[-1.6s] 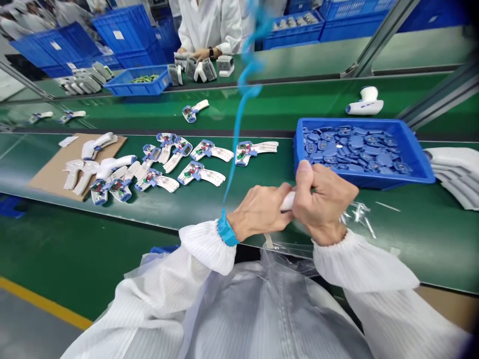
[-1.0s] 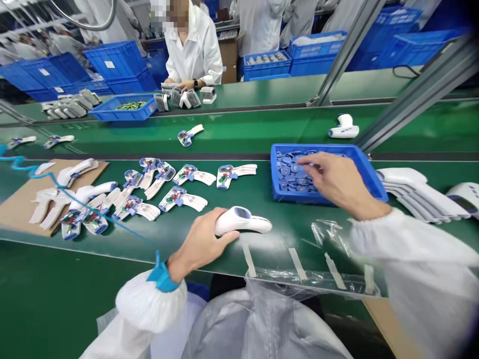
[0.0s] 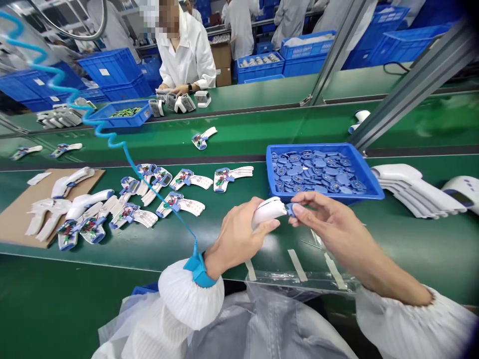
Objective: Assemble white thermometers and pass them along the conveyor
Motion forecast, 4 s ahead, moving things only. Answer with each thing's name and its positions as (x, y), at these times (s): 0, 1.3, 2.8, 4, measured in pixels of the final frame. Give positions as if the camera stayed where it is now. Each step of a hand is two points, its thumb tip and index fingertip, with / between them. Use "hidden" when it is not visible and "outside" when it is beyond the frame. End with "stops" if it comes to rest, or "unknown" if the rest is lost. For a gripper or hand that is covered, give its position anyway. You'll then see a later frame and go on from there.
white thermometer: (268, 210) (267, 210) (231, 214) (211, 131)
left hand: (279, 220)/(270, 217) (272, 217)/(270, 212) (220, 185)/(224, 207) (204, 133)/(198, 139)
right hand: (288, 206)/(286, 202) (288, 213)/(271, 202) (239, 226)/(241, 222) unknown

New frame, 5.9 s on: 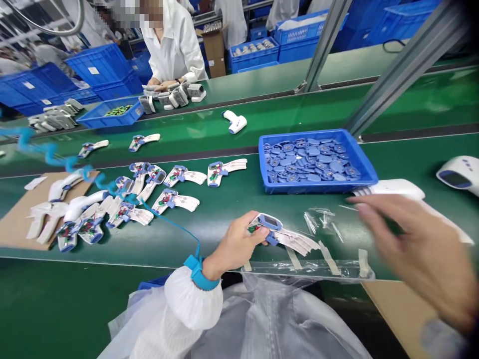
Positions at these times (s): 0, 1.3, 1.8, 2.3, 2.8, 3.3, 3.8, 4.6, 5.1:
white thermometer body: (278, 232) (257, 216) (263, 218) (255, 222) (258, 241) (243, 231) (222, 217) (196, 210) (220, 220)
white thermometer body: (144, 142) (144, 142) (144, 142) (144, 142) (144, 142) (144, 142) (144, 142) (189, 157) (203, 171)
white thermometer shell half: (404, 191) (404, 191) (404, 191) (306, 216) (265, 229) (244, 232) (225, 218) hidden hidden
left hand: (274, 228)/(273, 230) (250, 218)/(254, 214) (249, 207)/(253, 212) (258, 208)/(262, 215) (267, 239)/(258, 213) (258, 239)/(247, 231) (243, 222)/(239, 215) (209, 219)/(204, 220) (232, 229)/(223, 224)
right hand: (357, 214)/(355, 209) (304, 213)/(309, 221) unknown

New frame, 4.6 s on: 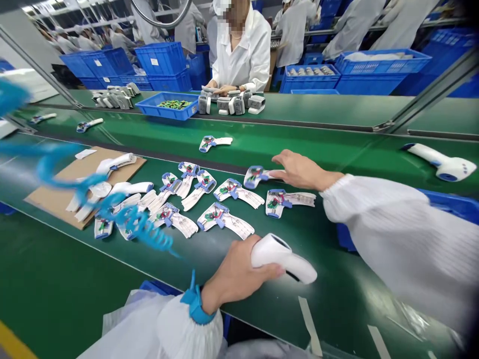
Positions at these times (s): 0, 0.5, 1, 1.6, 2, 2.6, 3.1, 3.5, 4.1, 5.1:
white thermometer body: (283, 257) (353, 313) (375, 297) hidden outside outside outside outside (247, 138) (431, 187)
white thermometer body: (260, 177) (261, 192) stops
white thermometer body: (215, 143) (215, 143) (215, 143) (215, 143) (215, 143) (215, 143) (215, 143) (215, 143) (311, 154) (450, 348)
small blue plastic cover: hidden hidden hidden (432, 282) (419, 287) hidden hidden hidden hidden hidden
left hand: (286, 269)/(267, 261) (312, 291)/(293, 275) (316, 277)/(307, 270) (412, 297)/(386, 270) (386, 295)/(370, 282) (355, 277)/(334, 288) (326, 248)/(314, 271) (351, 289)/(324, 303) (235, 137)/(228, 146) (399, 323)/(371, 295)
right hand: (269, 167)/(275, 168) (333, 239)/(325, 265) (397, 217)/(379, 212) (453, 297)/(408, 272) (423, 299)/(384, 273) (373, 314)/(354, 323) (333, 314)/(316, 305) (345, 339)/(330, 325) (307, 150)/(320, 153) (463, 337)/(429, 329)

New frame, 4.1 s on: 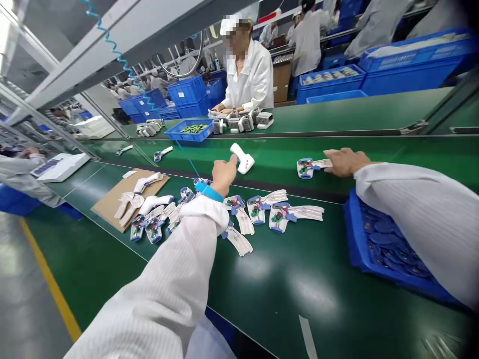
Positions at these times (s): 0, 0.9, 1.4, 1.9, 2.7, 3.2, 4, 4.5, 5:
white thermometer body: (242, 159) (348, 203) stops
white thermometer body: (313, 167) (384, 329) (388, 345) (370, 332) (365, 337) (368, 357) (296, 267) (357, 304) (380, 315)
white thermometer shell half: outside outside hidden hidden (358, 336) (363, 348) hidden hidden hidden
small blue plastic cover: hidden hidden hidden hidden hidden hidden hidden (377, 295) (405, 320)
left hand: (237, 156)/(233, 164) (403, 355)/(372, 319) (397, 345)/(367, 325) (414, 352)/(377, 320) outside/(377, 335) outside/(355, 340) (299, 278)/(293, 264) (389, 327)/(357, 308) (375, 331)/(360, 309)
right hand: (313, 162)/(328, 165) outside unknown

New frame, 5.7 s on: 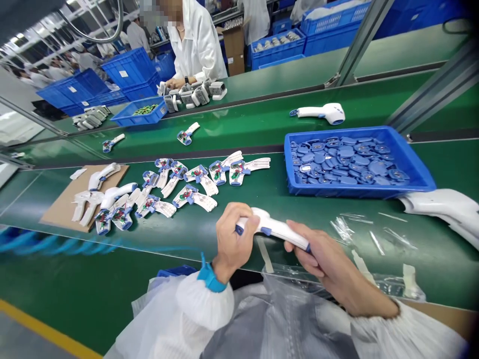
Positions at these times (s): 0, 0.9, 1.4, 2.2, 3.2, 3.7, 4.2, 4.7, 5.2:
white thermometer body: (271, 227) (333, 165) (400, 98) stops
white thermometer body: (187, 133) (226, 150) (247, 159) (314, 236) (306, 231) (303, 227) (307, 233) (303, 240) (291, 241)
white thermometer shell half: (449, 205) (449, 205) (449, 205) (449, 205) (341, 223) (301, 229) (302, 235) (300, 243) (289, 242)

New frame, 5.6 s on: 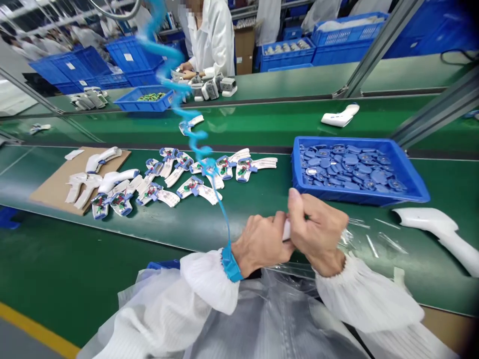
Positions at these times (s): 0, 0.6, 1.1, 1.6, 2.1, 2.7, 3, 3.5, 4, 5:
white thermometer body: (287, 230) (263, 215) (262, 199) (279, 209) (281, 216) (260, 230) (269, 224) (267, 221) (202, 120) (202, 120)
white thermometer body: (191, 124) (191, 124) (191, 124) (191, 124) (191, 124) (191, 124) (191, 124) (191, 124) (263, 121) (310, 217)
small blue plastic cover: hidden hidden (325, 164) (303, 191) hidden hidden hidden hidden hidden hidden
left hand: (293, 235)/(289, 223) (260, 221)/(255, 212) (274, 200)/(267, 199) (295, 204)/(290, 205) (279, 201)/(274, 209) (252, 186)/(253, 210) (280, 199)/(264, 206) (266, 186)/(251, 203) unknown
right hand: (296, 189)/(300, 223) (319, 165)/(317, 167) (328, 163)/(315, 162) (309, 193)/(301, 182) (298, 218)/(295, 213) (264, 229)/(263, 240) (274, 228)/(268, 235) (260, 217)/(260, 223) (262, 109)/(263, 112) (350, 220)/(350, 229)

